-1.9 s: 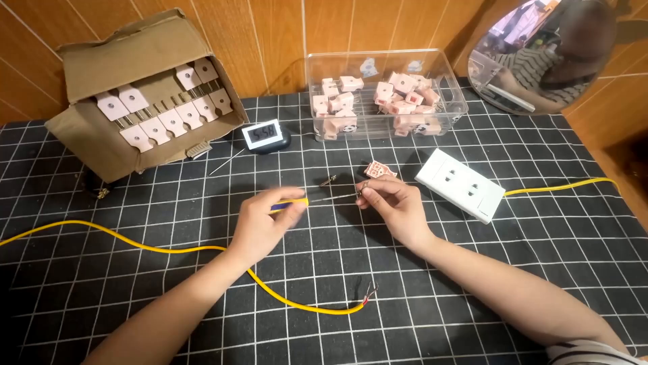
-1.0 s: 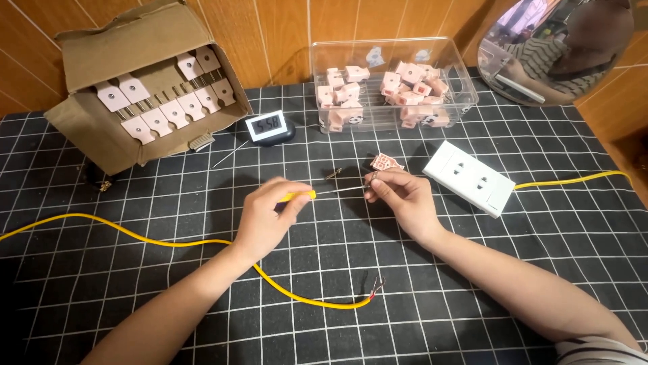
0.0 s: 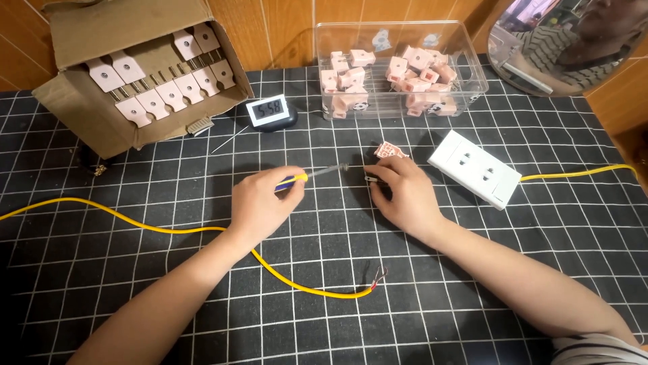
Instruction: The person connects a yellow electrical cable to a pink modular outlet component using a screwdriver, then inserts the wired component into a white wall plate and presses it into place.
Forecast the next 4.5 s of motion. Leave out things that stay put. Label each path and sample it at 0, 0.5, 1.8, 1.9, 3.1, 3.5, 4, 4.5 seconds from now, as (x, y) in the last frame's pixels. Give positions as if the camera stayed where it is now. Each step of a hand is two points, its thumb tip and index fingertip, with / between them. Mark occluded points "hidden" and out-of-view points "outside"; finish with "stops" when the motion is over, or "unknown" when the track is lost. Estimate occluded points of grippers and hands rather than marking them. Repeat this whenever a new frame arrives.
yellow and blue screwdriver: (301, 177) (298, 178) (300, 180) (300, 179) (305, 177) (314, 189) stops
small metal plug prong: (341, 168) (359, 229) hidden hidden (373, 172) (373, 173) (378, 172) (375, 178)
left hand: (303, 179)/(304, 173) (288, 169)/(295, 172) (292, 170)/(300, 172) (292, 171)/(299, 173) (298, 174)/(304, 168) (315, 190)/(318, 179) (310, 189)/(316, 182) (316, 194)/(324, 188)
right hand: (374, 183)/(368, 171) (364, 210)/(352, 208) (351, 225)/(345, 226) (349, 230)/(341, 231) (376, 171)/(373, 163) (379, 166)/(373, 161) (382, 166)/(376, 157) (378, 171)/(375, 165)

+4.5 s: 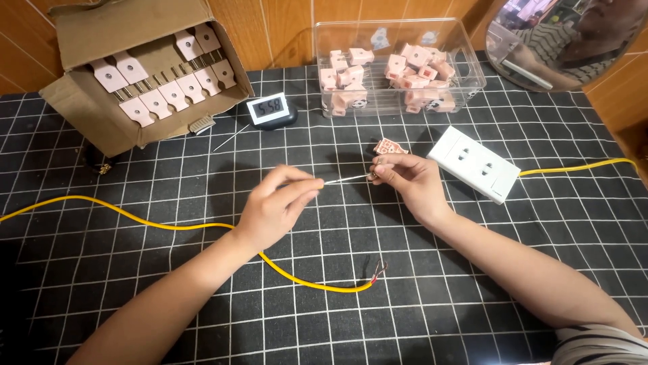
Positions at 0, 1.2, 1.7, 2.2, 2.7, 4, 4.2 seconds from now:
yellow and blue screwdriver: (317, 185) (309, 183) (311, 182) (310, 186) (285, 169) stops
yellow cable with stripped end: (189, 227) (189, 227) (189, 227) (189, 227) (189, 227) (173, 212) (174, 209)
left hand: (316, 190)/(323, 184) (304, 180)/(309, 162) (315, 187)/(315, 167) (307, 178)/(312, 178) (286, 176)/(288, 165) (328, 211)/(341, 203) (326, 210)/(337, 201)
right hand: (376, 167)/(374, 162) (374, 172)/(371, 166) (374, 171)/(370, 164) (373, 170)/(370, 163) (369, 174)/(367, 165) (377, 178)/(369, 169) (373, 182)/(365, 174)

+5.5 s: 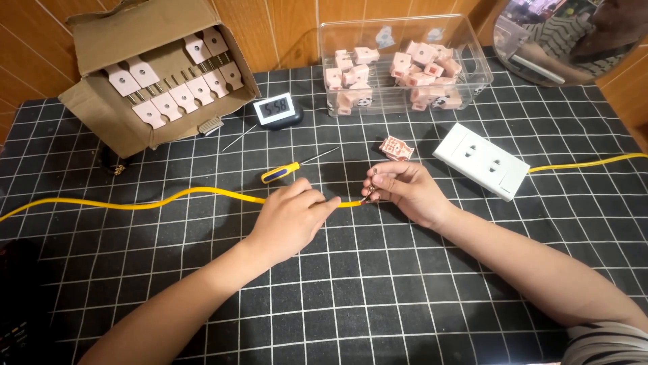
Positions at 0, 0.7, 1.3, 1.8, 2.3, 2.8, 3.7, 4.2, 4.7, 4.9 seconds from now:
yellow and blue screwdriver: (293, 167) (293, 167) (293, 167) (300, 165) (301, 175) (313, 183) (317, 187) (319, 193) (316, 190) (326, 193)
yellow cable with stripped end: (185, 192) (185, 182) (185, 177) (190, 202) stops
left hand: (326, 212)/(334, 204) (316, 201)/(328, 195) (316, 200)/(327, 196) (313, 187)/(315, 177) (293, 168)/(301, 161) (310, 178)/(313, 177) (317, 193)/(318, 179) (315, 200)/(326, 199) (316, 197)/(314, 184) (321, 205)/(329, 188)

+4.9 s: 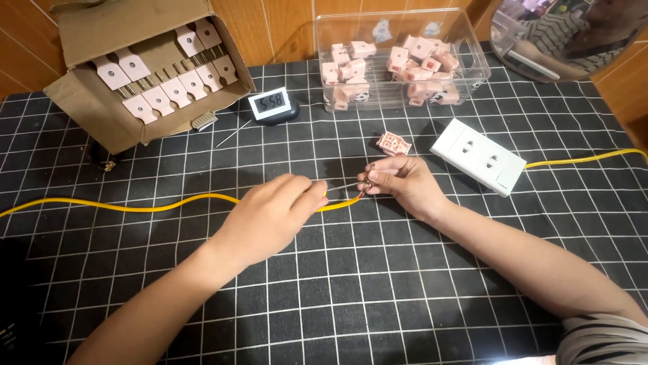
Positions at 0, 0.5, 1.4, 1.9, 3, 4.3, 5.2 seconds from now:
yellow and blue screwdriver: (324, 191) (324, 200) (325, 213) (325, 214) (323, 192) (317, 184) (320, 186)
small metal plug prong: (368, 177) (378, 165) (365, 159) (368, 166) (359, 159) (368, 169) (366, 162)
left hand: (319, 203)/(327, 186) (338, 209)/(334, 192) (325, 216)/(330, 205) (326, 216)/(331, 205) (331, 200)/(332, 174) (311, 190)/(330, 181) (320, 193)/(332, 183)
right hand: (369, 174)/(365, 168) (384, 159)/(375, 156) (372, 175)/(367, 171) (370, 182)/(365, 178) (364, 186)/(364, 169) (368, 182)/(368, 164) (368, 185)/(367, 173)

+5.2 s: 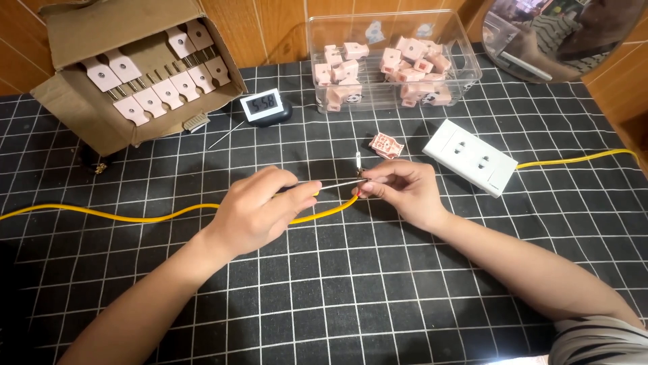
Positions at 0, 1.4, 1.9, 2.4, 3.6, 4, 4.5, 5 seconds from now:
yellow and blue screwdriver: (312, 189) (313, 190) (312, 189) (306, 185) (320, 229) stops
yellow cable with stripped end: (180, 211) (182, 216) (181, 223) (181, 228) (179, 201) (180, 198) (180, 209) (183, 208)
small metal plug prong: (358, 164) (363, 175) (353, 168) (348, 173) (360, 169) (364, 167) (355, 163) (358, 169)
left hand: (311, 196)/(323, 185) (305, 196)/(322, 193) (305, 191)/(322, 192) (298, 185)/(315, 186) (321, 217)/(323, 210) (318, 216)/(321, 210) (324, 218)/(327, 214) (328, 222)/(328, 214)
right hand: (361, 187)/(360, 175) (361, 194)/(361, 167) (357, 194)/(357, 171) (356, 201)/(352, 176) (368, 180)/(360, 174) (374, 183)/(372, 190) (367, 177)/(366, 177) (411, 160)/(409, 157)

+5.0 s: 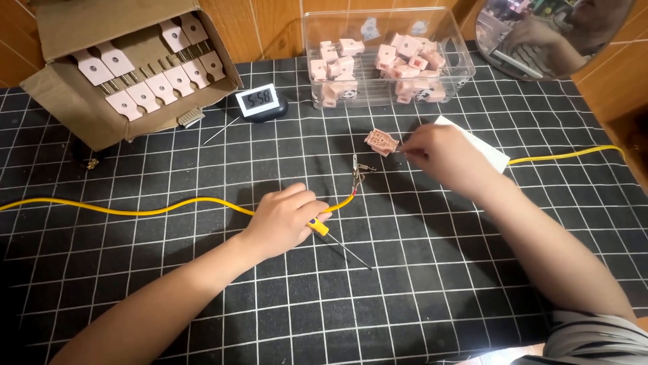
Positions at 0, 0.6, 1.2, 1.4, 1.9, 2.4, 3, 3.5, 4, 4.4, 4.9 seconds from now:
yellow and blue screwdriver: (320, 227) (321, 231) (319, 230) (318, 228) (315, 226) (313, 221) (314, 220) (305, 172) (299, 175) (299, 180) (304, 183)
left hand: (326, 218)/(325, 210) (325, 222)/(326, 213) (328, 221)/(327, 214) (327, 220)/(326, 213) (329, 217)/(329, 213) (325, 213)/(325, 208) (323, 215)/(323, 207) (306, 180)/(306, 158) (299, 172)/(302, 168) (299, 171)/(303, 174) (308, 187)/(311, 169)
right hand: (407, 157)/(405, 154) (368, 174)/(370, 167) (367, 165)/(363, 164) (364, 173)/(360, 169) (366, 173)/(361, 168) (372, 167)/(368, 164) (369, 173)/(361, 171) (368, 167)/(361, 166) (365, 172)/(359, 171) (363, 175)/(358, 172) (363, 177)/(359, 175)

